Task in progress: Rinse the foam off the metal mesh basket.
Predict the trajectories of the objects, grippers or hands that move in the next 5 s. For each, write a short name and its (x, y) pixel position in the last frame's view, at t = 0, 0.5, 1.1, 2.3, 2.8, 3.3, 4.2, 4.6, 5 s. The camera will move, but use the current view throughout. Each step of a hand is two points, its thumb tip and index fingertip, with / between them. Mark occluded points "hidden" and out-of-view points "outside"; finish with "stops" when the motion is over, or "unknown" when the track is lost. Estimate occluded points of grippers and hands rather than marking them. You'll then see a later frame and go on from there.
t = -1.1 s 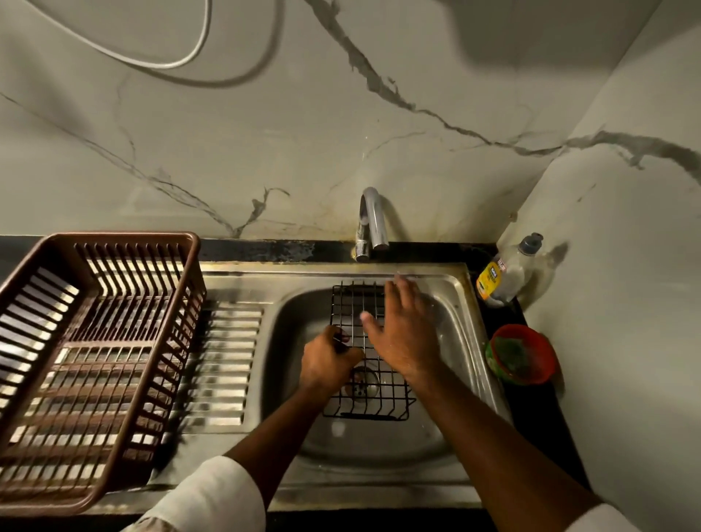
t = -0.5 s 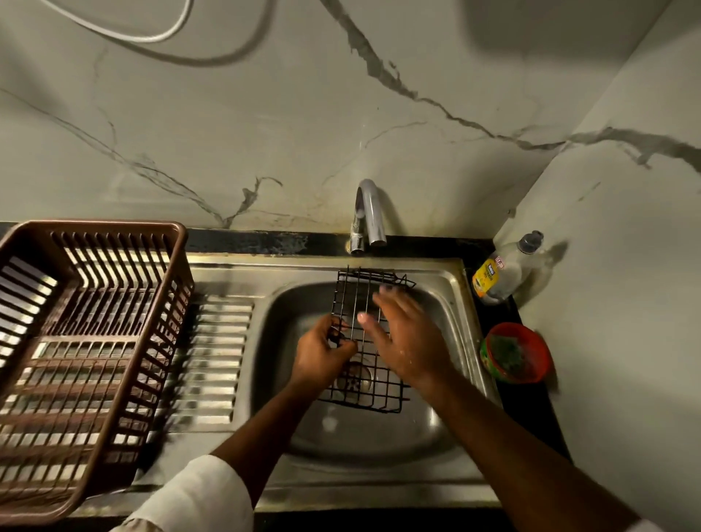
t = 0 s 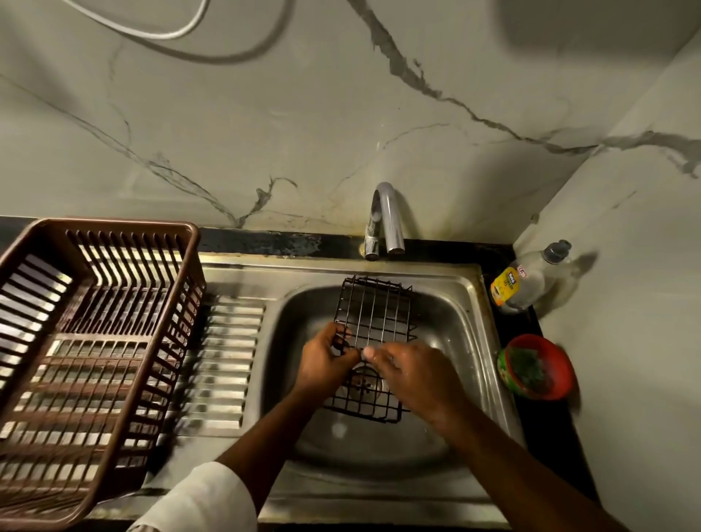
black metal mesh basket: (371, 348) (370, 343) (368, 337) (373, 319) (368, 319) (381, 334) (377, 327) (376, 333) (368, 355)
left hand: (359, 351)/(353, 339) (357, 345)/(350, 334) (354, 338)/(348, 331) (351, 310)/(360, 311) (343, 304)/(348, 311) (356, 321)/(361, 329) (352, 314)/(362, 314) (348, 320)/(356, 324) (343, 340)/(349, 341)
right hand: (366, 350)/(377, 353) (368, 256)/(370, 253) (350, 276)/(355, 251) (368, 365)/(371, 315) (361, 387)/(364, 330) (364, 252)/(363, 244) (355, 296)/(371, 265) (410, 353)/(409, 322) (390, 346)/(402, 319)

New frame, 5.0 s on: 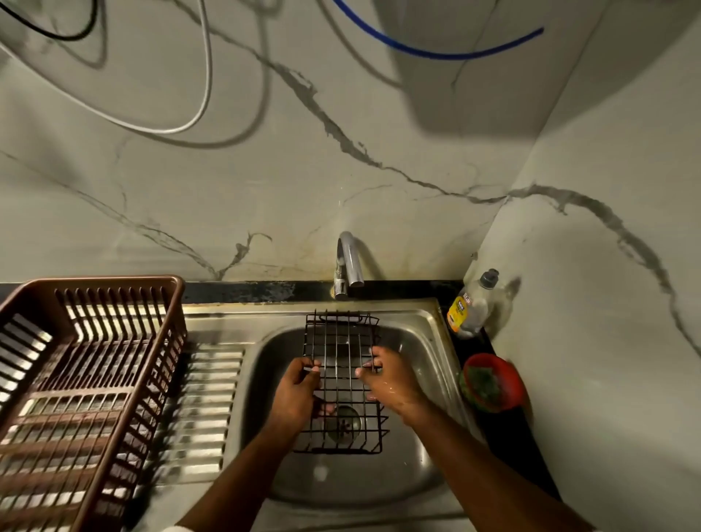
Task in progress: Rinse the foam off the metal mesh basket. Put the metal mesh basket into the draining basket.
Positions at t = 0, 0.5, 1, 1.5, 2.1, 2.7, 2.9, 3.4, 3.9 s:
black metal mesh basket: (341, 381) (340, 393) (336, 393) (333, 398) (341, 411) (168, 370) (73, 362) (19, 410) (57, 410)
left hand: (317, 368)/(323, 369) (309, 385)/(311, 388) (307, 374)/(306, 380) (301, 378)/(300, 383) (307, 379)/(308, 388) (103, 333)/(99, 352) (3, 323)/(6, 338) outside (17, 393)/(16, 394)
right hand: (360, 371)/(369, 347) (369, 380)/(366, 356) (367, 376)/(367, 352) (365, 377)/(369, 355) (377, 384)/(380, 357) (210, 331)/(221, 303) (113, 322)/(130, 296) (68, 375)/(80, 351) (101, 387)/(109, 362)

